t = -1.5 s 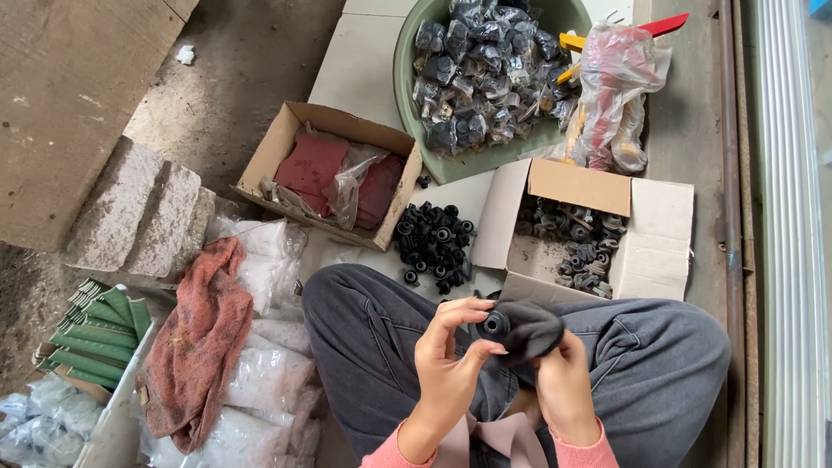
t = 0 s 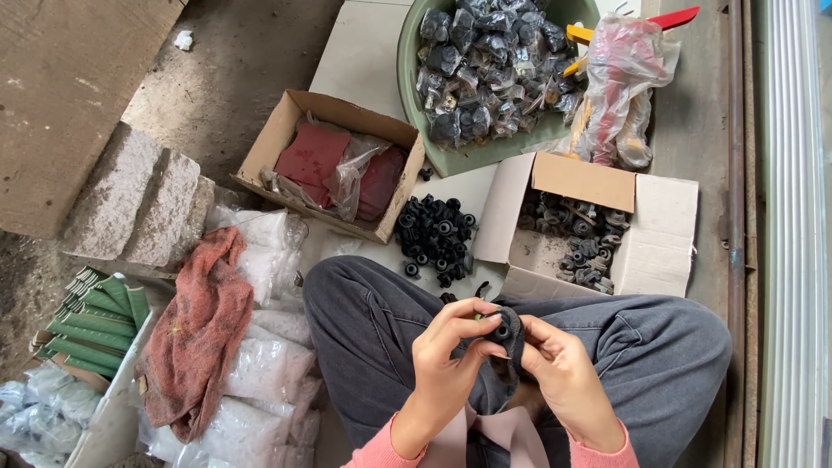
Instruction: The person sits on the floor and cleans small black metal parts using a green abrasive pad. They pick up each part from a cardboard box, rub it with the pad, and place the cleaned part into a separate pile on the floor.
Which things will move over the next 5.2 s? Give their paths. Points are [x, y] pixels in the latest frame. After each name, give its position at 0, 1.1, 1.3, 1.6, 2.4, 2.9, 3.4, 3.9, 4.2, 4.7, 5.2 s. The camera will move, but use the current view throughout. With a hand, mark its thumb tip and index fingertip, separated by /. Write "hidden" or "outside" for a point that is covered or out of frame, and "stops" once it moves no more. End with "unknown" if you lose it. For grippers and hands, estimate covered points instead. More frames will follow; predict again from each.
dark gray and green cleaning cloth: [511, 341] [516, 333] [516, 336] [501, 317] [488, 316] [503, 316] [483, 293] [454, 260] [457, 267] [461, 278] [466, 279]
small black round part: [501, 329] [501, 336] [499, 342] [495, 343] [476, 323] [497, 337] [461, 269] hidden hidden hidden hidden
left hand: [501, 332]/[494, 323] [502, 344]/[496, 319] [489, 345]/[507, 318] [473, 341]/[506, 319] [466, 332]/[477, 314] [495, 348]/[497, 334] [449, 273]/[452, 267] [426, 235]/[428, 232] [499, 241]/[500, 233] [555, 250]/[563, 240] [559, 253]/[540, 244]
right hand: [508, 342]/[494, 324] [518, 334]/[509, 343] [524, 340]/[520, 348] [521, 341]/[526, 340] [488, 337]/[493, 310] [517, 322]/[527, 326] [494, 281]/[488, 271] [460, 256]/[456, 249] [472, 280]/[464, 277] [490, 310]/[487, 305] [483, 285]/[483, 282]

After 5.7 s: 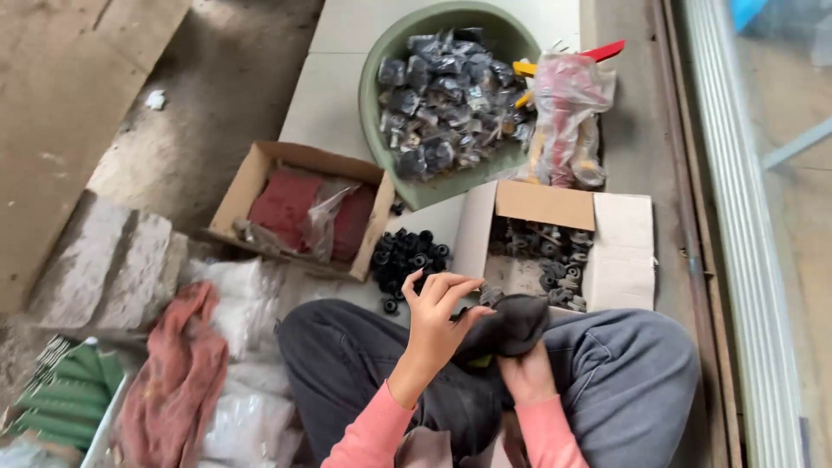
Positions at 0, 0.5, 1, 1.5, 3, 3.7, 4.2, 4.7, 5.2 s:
dark gray and green cleaning cloth: [510, 326] [469, 330] [465, 331] [482, 334] [486, 340] [488, 342] [478, 354] [471, 347] [482, 352]
small black round part: [489, 298] [480, 318] [478, 324] [476, 332] [477, 347] [456, 340] [449, 334] [450, 344] [456, 335]
left hand: [492, 305]/[480, 283] [469, 324]/[475, 314] [436, 316]/[439, 327] [468, 338]/[470, 335] [487, 367]/[466, 322] [461, 348]/[454, 323] [447, 339]/[450, 319] [452, 348]/[452, 327] [455, 339]/[460, 319]
right hand: [488, 328]/[489, 308] [481, 330]/[475, 306] [491, 328]/[492, 325] [488, 336]/[483, 326] [503, 339]/[500, 348] [501, 341]/[495, 327] [466, 363]/[467, 340] [470, 356]/[467, 351] [481, 355]/[489, 350]

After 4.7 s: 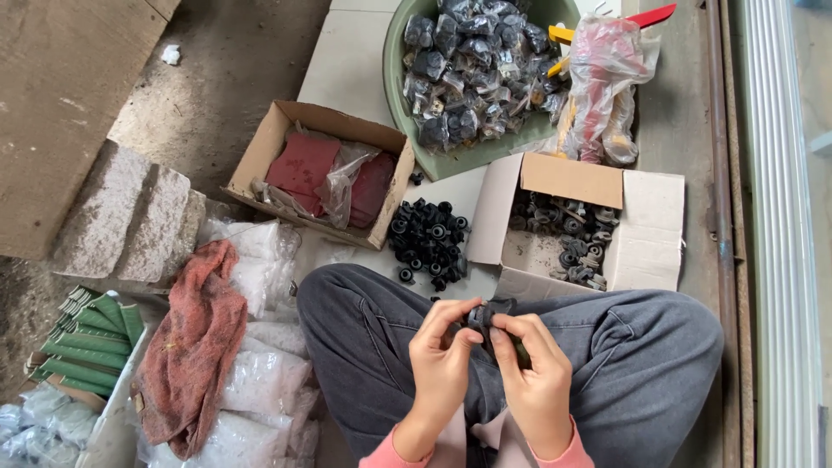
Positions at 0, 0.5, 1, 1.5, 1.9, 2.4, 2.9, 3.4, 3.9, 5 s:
dark gray and green cleaning cloth: [499, 322] [508, 328] [516, 328] [509, 332] [515, 325] [508, 313] [513, 320] [515, 313] [504, 309] [512, 324]
small black round part: [477, 319] [482, 310] [483, 313] [483, 315] [494, 328] [486, 316] [493, 321] [494, 322] [495, 329] [489, 321]
left hand: [478, 323]/[479, 302] [482, 314]/[486, 294] [484, 321]/[481, 299] [483, 323]/[482, 301] [500, 334]/[500, 311] [487, 317]/[488, 299] [494, 325]/[498, 305] [493, 328]/[494, 313] [500, 333]/[499, 318] [484, 328]/[489, 311]
right hand: [498, 331]/[495, 326] [506, 331]/[515, 327] [513, 331]/[517, 315] [513, 328]/[504, 320] [512, 324]/[508, 320] [509, 329]/[503, 323] [510, 321]/[509, 319] [511, 328]/[510, 324] stops

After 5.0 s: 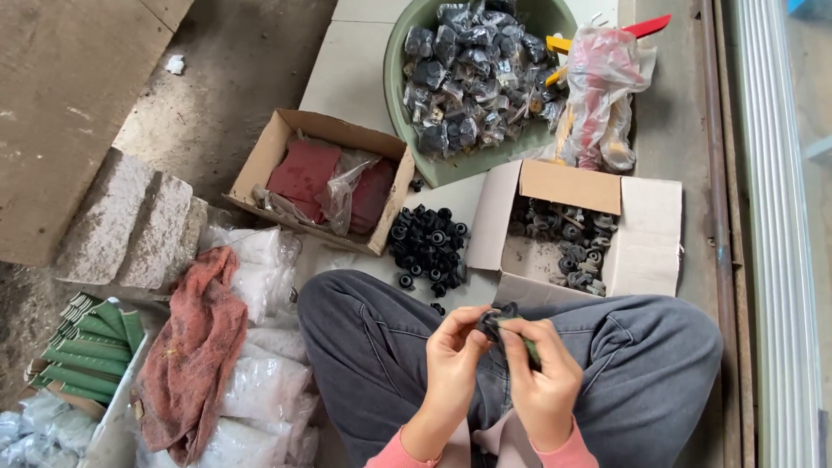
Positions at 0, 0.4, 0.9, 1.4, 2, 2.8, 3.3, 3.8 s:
left hand: [483, 331]/[487, 315] [464, 321]/[469, 308] [465, 324]/[474, 309] [472, 331]/[483, 313] [471, 333]/[480, 317] [475, 335]/[481, 324] [473, 339]/[468, 316] [465, 339]/[473, 319]
right hand: [510, 331]/[506, 330] [508, 343]/[501, 335] [510, 349]/[503, 341] [532, 346]/[531, 344] [524, 333]/[516, 329] [525, 332]/[515, 333] [512, 330]/[496, 327] [509, 349]/[510, 324]

